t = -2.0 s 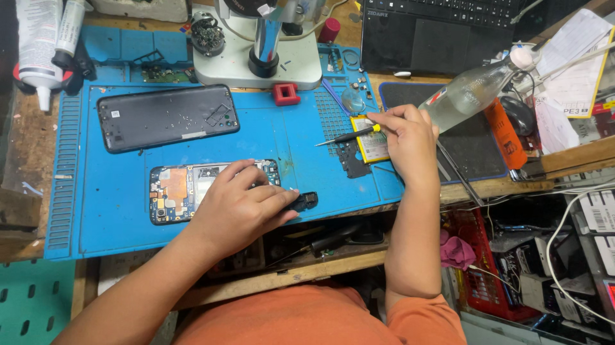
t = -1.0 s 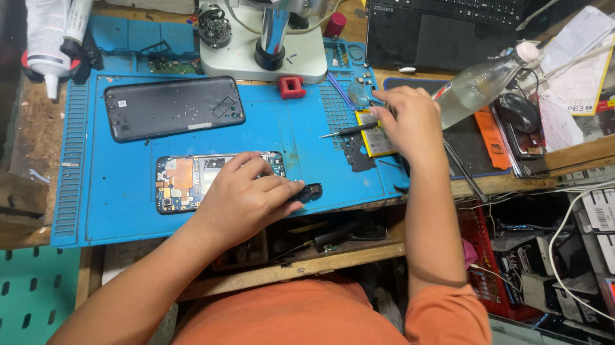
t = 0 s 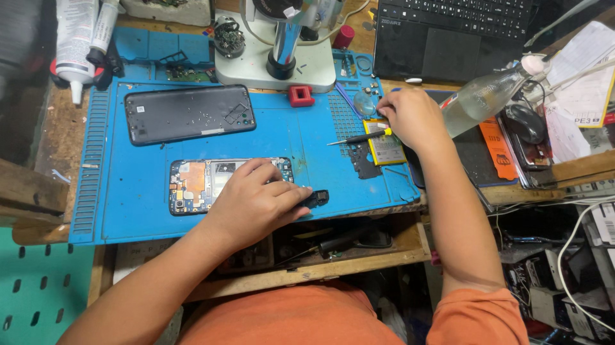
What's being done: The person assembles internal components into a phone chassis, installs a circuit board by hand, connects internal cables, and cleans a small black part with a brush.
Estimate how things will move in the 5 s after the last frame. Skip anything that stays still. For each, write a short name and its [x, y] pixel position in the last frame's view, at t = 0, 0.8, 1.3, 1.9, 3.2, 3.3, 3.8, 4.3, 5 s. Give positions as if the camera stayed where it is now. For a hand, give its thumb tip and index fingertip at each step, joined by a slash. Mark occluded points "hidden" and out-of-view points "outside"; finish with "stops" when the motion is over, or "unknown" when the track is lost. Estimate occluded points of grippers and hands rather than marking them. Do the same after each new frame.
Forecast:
cream toothbrush: [417, 132] [417, 132] [417, 132] [417, 132] [434, 148] [401, 165] [357, 195] stops
left hand: [304, 213]/[305, 193] [304, 211]/[305, 192] [303, 209]/[305, 191] [304, 209]/[305, 189] [304, 208]/[304, 190] [304, 208]/[303, 189] [303, 208]/[306, 193] [303, 209]/[306, 192] [303, 210]/[316, 178]
right hand: [381, 110]/[381, 108] [310, 46]/[306, 43] [420, 66]/[450, 27] [452, 110]/[518, 84] [436, 165]/[440, 148] [416, 188]/[407, 170] [381, 202]/[357, 194] [384, 200]/[362, 193] [382, 204]/[357, 195]

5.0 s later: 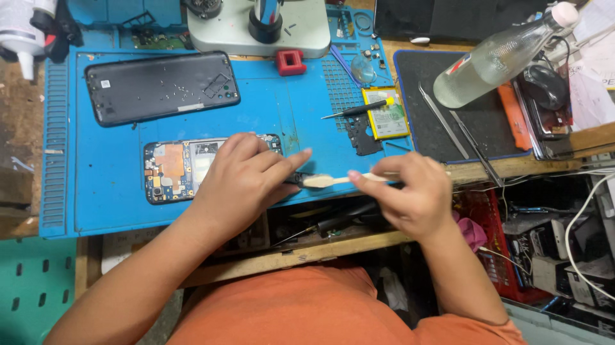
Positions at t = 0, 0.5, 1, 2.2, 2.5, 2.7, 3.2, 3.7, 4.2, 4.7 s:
cream toothbrush: [346, 179] [352, 178] [343, 191] [429, 132] stops
small black speaker module: [300, 179] [303, 181] [308, 180] [300, 174] [278, 144] [265, 151] [262, 157] [266, 159] [270, 160] [271, 161]
left hand: [293, 192]/[306, 155] [295, 201]/[305, 140] [296, 195]/[307, 143] [295, 196]/[297, 139] [236, 157]/[237, 131] [235, 161]/[236, 136] [233, 165]/[244, 137] [251, 174]/[263, 145] [249, 180]/[263, 151] [253, 184]/[267, 153]
right hand: [380, 182]/[352, 174] [377, 189]/[353, 174] [376, 197]/[349, 184] [319, 182]/[313, 161] [301, 157]/[298, 148] [284, 174]/[270, 164] [273, 189]/[260, 171] [279, 188]/[266, 175] [288, 189]/[272, 179] [307, 178]/[275, 172]

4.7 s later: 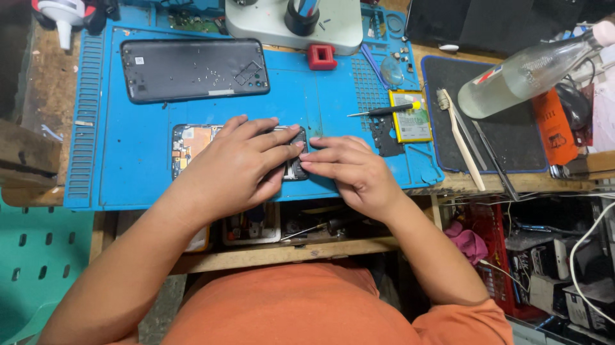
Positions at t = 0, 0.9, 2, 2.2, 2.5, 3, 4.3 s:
left hand: [280, 175]/[297, 145] [281, 175]/[286, 105] [279, 178]/[287, 108] [278, 178]/[284, 128] [279, 178]/[291, 142] [278, 177]/[282, 144] [289, 193]/[303, 163]
right hand: [334, 174]/[305, 165] [297, 189]/[298, 130] [303, 183]/[296, 131] [306, 167]/[295, 136] [308, 173]/[304, 146] [313, 145]/[310, 117] [304, 160]/[298, 140]

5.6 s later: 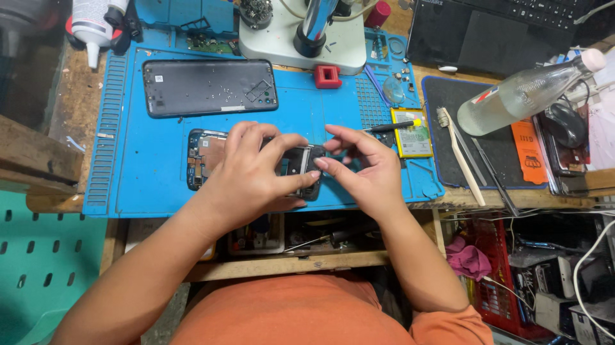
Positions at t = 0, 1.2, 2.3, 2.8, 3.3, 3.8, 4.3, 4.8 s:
black and yellow screwdriver: [388, 127] [388, 127] [388, 127] [386, 128] [383, 125] [340, 223] [338, 223] [386, 165]
left hand: [298, 202]/[312, 178] [321, 181]/[312, 161] [307, 214]/[306, 144] [307, 201]/[305, 149] [305, 199]/[304, 153] [307, 202]/[303, 150] [307, 203]/[302, 152] [311, 187]/[290, 180]
right hand: [323, 163]/[329, 131] [326, 175]/[326, 169] [317, 163]/[318, 148] [394, 138]/[392, 121] [390, 128]/[389, 121] [329, 198]/[306, 170] [325, 201]/[307, 175] [372, 164]/[371, 144]

